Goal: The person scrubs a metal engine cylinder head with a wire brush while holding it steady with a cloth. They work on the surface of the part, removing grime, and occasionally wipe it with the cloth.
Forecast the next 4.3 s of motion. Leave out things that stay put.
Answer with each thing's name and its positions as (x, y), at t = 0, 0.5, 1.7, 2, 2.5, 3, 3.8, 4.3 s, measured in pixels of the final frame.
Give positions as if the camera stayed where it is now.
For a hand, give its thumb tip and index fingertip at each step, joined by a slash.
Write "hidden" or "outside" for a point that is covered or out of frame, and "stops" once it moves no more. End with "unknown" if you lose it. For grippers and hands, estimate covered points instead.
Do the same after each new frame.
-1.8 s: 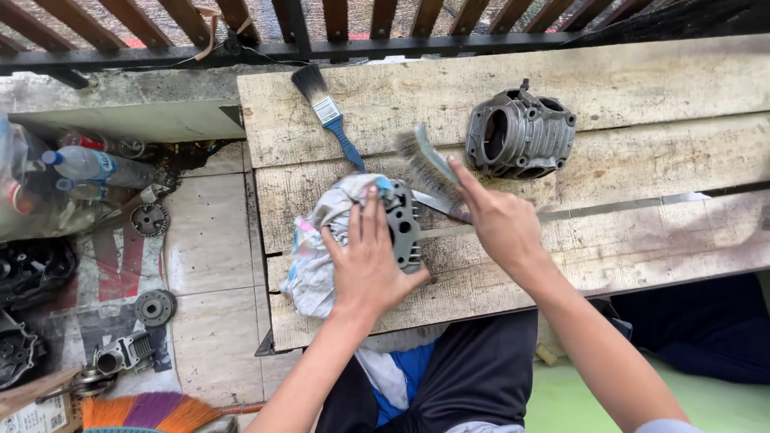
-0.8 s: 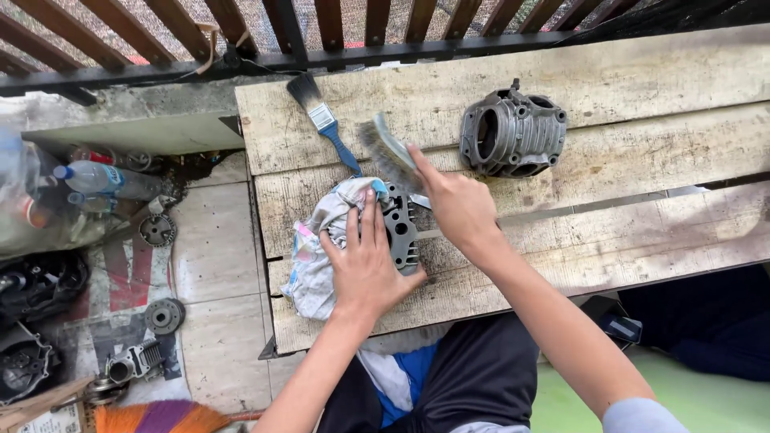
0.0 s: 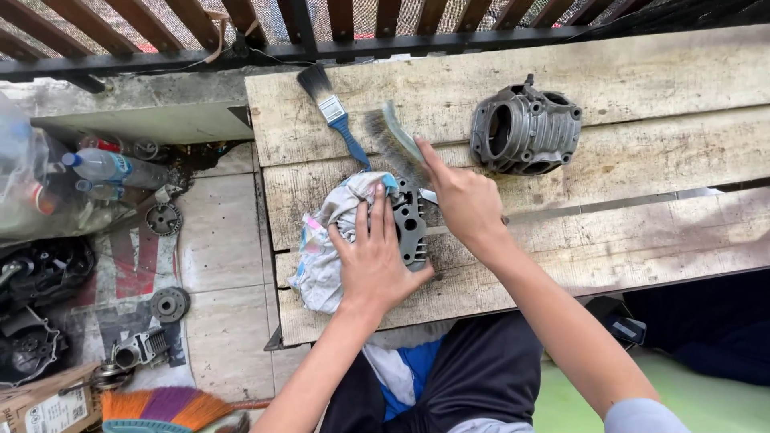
wire brush: (403, 144) (443, 191) (407, 154) (442, 192) (405, 140) (434, 184) (427, 171) (428, 171)
right hand: (425, 167)/(417, 138) (465, 212)/(457, 182) (434, 173)/(420, 146) (468, 213)/(456, 183) (429, 163)/(421, 137) (460, 204)/(452, 177) (449, 192)/(443, 162) (450, 198)/(447, 167)

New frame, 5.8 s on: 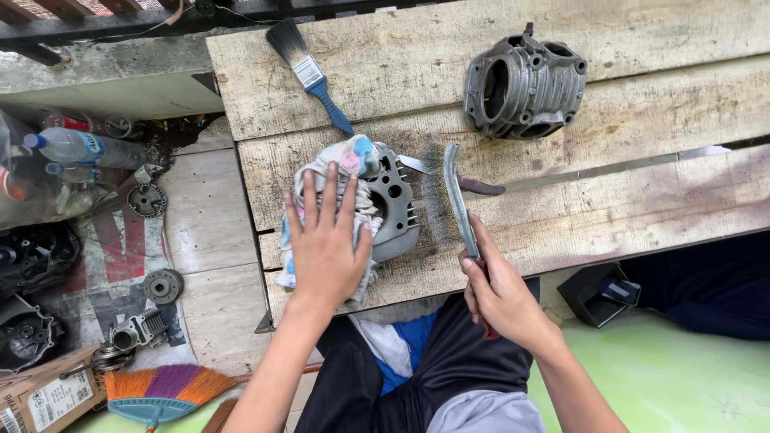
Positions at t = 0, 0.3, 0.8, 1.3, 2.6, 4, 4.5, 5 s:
wire brush: (451, 204) (407, 222) (400, 192) (396, 123) (406, 182) (435, 239) (346, 131) (420, 212)
white patterned cloth: (328, 216) (331, 217) (335, 221) (343, 226) (339, 228) (339, 234) stops
left hand: (366, 221)/(352, 175) (370, 221)/(346, 178) (368, 221)/(337, 186) (376, 221)/(357, 162) (368, 226)/(353, 166) (373, 226)/(356, 171) (365, 226)/(356, 181) (366, 227)/(362, 183)
right hand: (473, 263)/(468, 212) (440, 300)/(439, 245) (420, 263)/(426, 208) (409, 189)/(407, 139) (436, 242)/(426, 191) (462, 309)/(462, 257) (401, 174)/(375, 142) (447, 259)/(434, 216)

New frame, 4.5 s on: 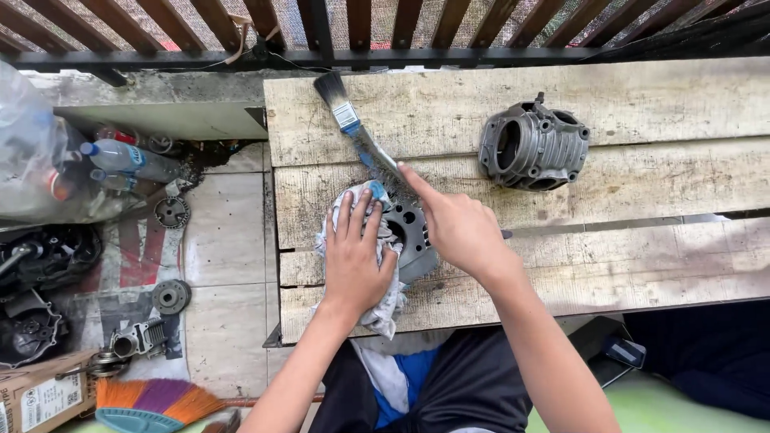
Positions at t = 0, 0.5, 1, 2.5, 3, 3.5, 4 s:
wire brush: (380, 159) (439, 238) (419, 179) (395, 160) (448, 252) (444, 221) (413, 177)
right hand: (426, 201)/(405, 171) (462, 284)/(451, 243) (441, 219)/(436, 180) (413, 205)/(407, 164) (463, 299)/(464, 260) (463, 269)/(457, 228) (435, 220)/(427, 177)

